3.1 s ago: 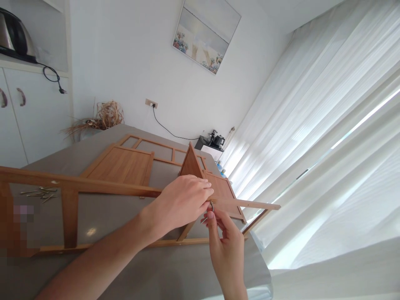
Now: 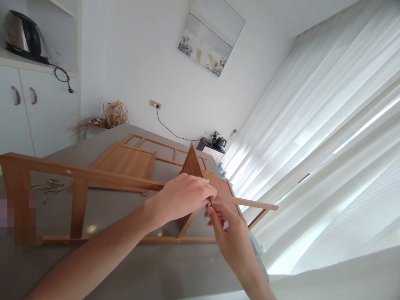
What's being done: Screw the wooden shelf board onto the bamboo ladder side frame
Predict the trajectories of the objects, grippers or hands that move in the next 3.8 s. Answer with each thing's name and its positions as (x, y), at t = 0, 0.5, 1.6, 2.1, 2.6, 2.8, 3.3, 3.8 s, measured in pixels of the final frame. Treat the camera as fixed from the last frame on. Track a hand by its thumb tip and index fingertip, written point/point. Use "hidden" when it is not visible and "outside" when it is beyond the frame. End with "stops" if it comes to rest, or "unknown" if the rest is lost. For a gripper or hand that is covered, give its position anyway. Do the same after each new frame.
right hand: (211, 208)/(208, 215) (210, 212)/(206, 214) (216, 213)/(211, 207) (220, 212)/(212, 205) (230, 214)/(215, 207) (236, 217)/(215, 204) (231, 212)/(215, 203) (225, 209)/(213, 200)

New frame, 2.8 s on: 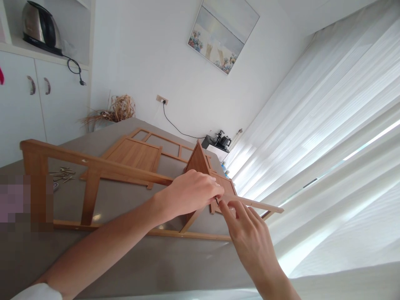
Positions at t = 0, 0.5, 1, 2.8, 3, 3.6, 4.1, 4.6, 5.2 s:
small L-shaped hex key: (217, 201) (217, 200) (218, 200) (217, 210) (217, 211) (219, 207) (217, 203) stops
right hand: (242, 217)/(221, 203) (237, 212)/(221, 201) (232, 209)/(219, 198) (226, 213)/(218, 211) (227, 213)/(222, 217) (226, 207)/(223, 212) (225, 204)/(220, 210) stops

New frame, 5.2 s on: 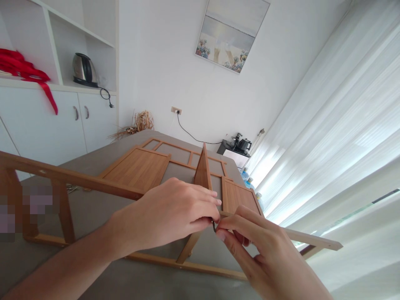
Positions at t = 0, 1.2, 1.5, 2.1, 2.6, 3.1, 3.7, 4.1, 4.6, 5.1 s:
small L-shaped hex key: (214, 228) (215, 229) (216, 229) (216, 229) (238, 216) (217, 232) (215, 229) (214, 229) (216, 230) (224, 233)
right hand: (226, 230)/(217, 239) (223, 235)/(219, 250) (223, 234)/(219, 252) (225, 240)/(223, 258) (243, 227)/(239, 231) (230, 236)/(220, 241) (228, 233)/(216, 240) (222, 236)/(222, 257) (222, 236)/(215, 250) (234, 238)/(228, 249)

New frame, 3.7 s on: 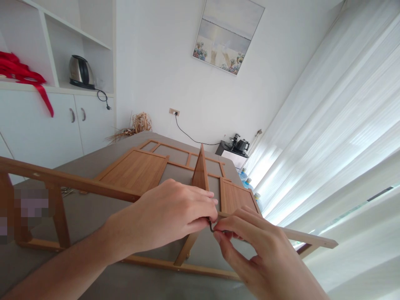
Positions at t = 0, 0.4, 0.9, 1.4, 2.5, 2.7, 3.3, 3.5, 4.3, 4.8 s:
small L-shaped hex key: (212, 229) (210, 230) (212, 231) (220, 234) (213, 230) (212, 230) (213, 229) (213, 230) (213, 231) (212, 234)
right hand: (224, 233)/(213, 241) (218, 237)/(218, 257) (218, 237)/(211, 250) (230, 238)/(224, 249) (225, 234)/(220, 245) (224, 233)/(217, 243) (224, 232)/(215, 241) (225, 232)/(215, 240) (223, 234)/(215, 245) (218, 238)/(217, 256)

